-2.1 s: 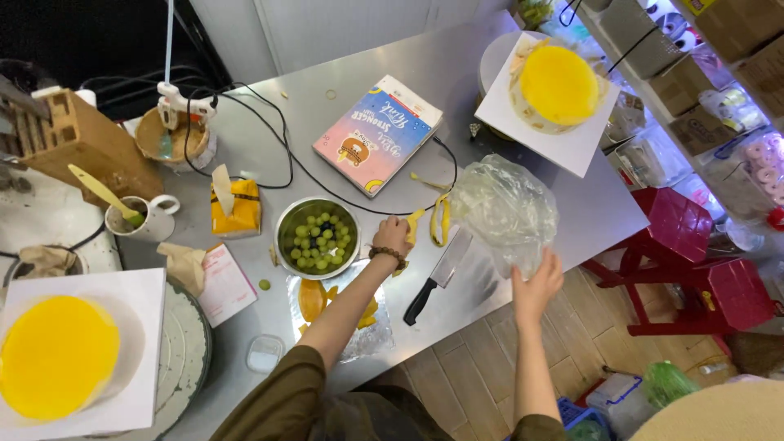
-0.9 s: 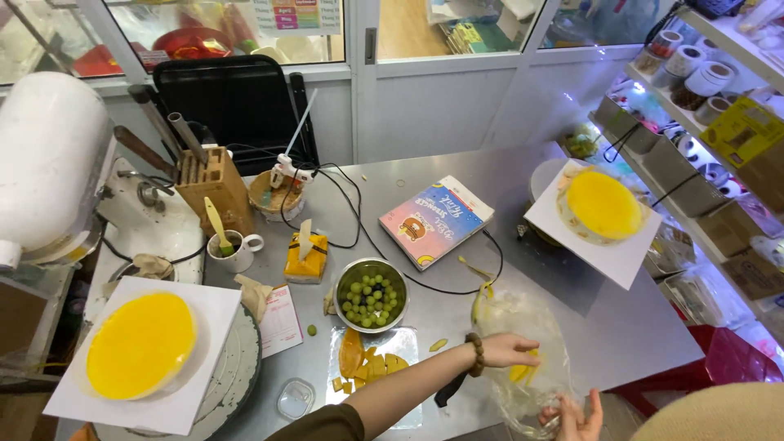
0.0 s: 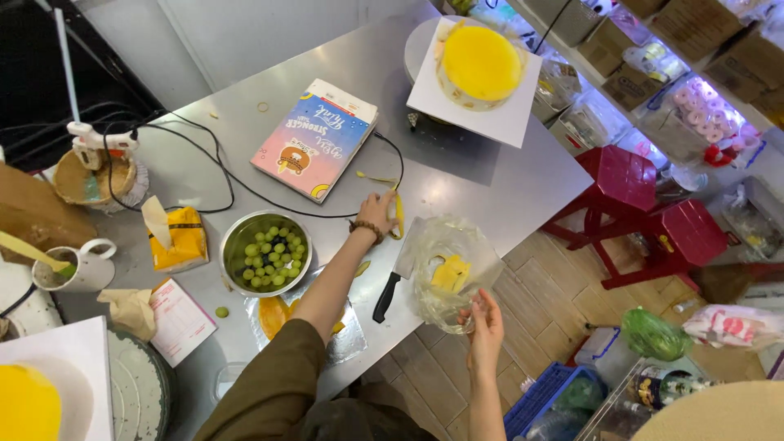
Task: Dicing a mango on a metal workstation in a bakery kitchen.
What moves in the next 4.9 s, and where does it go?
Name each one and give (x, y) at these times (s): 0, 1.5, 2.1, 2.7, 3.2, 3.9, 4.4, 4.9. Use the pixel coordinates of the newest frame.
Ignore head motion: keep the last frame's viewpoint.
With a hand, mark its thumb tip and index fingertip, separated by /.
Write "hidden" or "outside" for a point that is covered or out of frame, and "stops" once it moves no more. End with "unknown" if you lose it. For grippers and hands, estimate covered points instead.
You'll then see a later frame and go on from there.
long mango peel strip: (396, 208) (442, 267) hidden hidden hidden hidden hidden hidden
crumpled brown tissue: (129, 310) (129, 310) (129, 310) (129, 310) (94, 309) (195, 322) (301, 358) (301, 343)
left hand: (396, 223)/(392, 195) (437, 281)/(449, 276) (379, 267)/(375, 260) (215, 301)/(203, 282) (141, 293)/(119, 297) (237, 342)/(222, 322) (314, 357)/(304, 310) (327, 361)/(318, 315)

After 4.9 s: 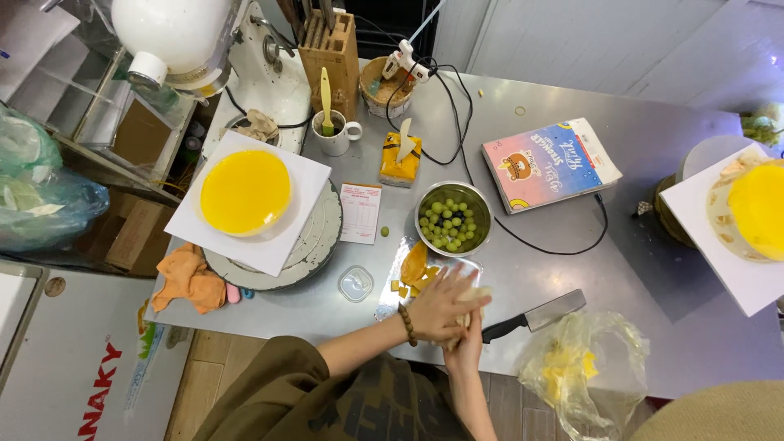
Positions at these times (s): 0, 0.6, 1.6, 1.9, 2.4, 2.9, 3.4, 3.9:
clear plastic bag: (584, 370) (584, 370) (584, 370) (598, 373) (590, 326) (575, 290) stops
crumpled brown tissue: (472, 301) (391, 237) (616, 357) (565, 268) stops
left hand: (470, 331)/(486, 293) (407, 239)/(400, 226) (615, 355)/(633, 342) (615, 363)/(628, 344) (581, 300)/(601, 276) (406, 270)/(393, 262) (410, 267)/(400, 245) (399, 268)/(394, 249)
right hand: (474, 311)/(463, 298) (456, 328)/(459, 308) (479, 379)/(483, 361) (546, 418)/(536, 415) (610, 362)/(610, 357) (497, 323)/(527, 325) (495, 336)/(525, 331) (494, 335)/(518, 327)

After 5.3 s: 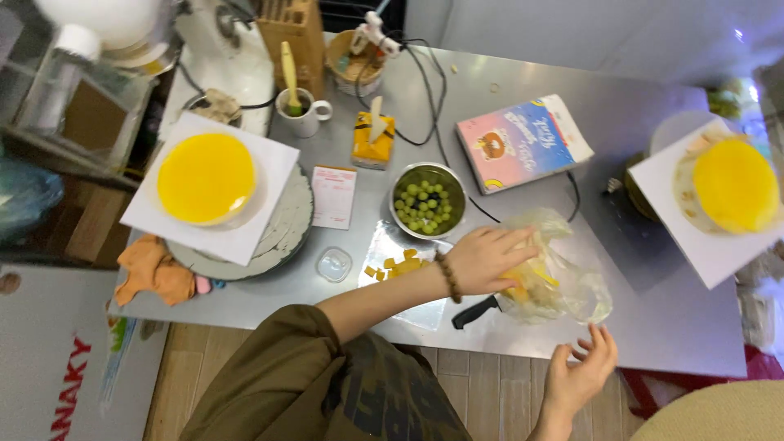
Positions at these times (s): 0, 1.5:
orange cloth: (154, 271) (139, 264)
left hand: (509, 281)/(530, 248) (180, 273)/(133, 272)
right hand: (571, 348)/(589, 329) (411, 321)/(444, 280)

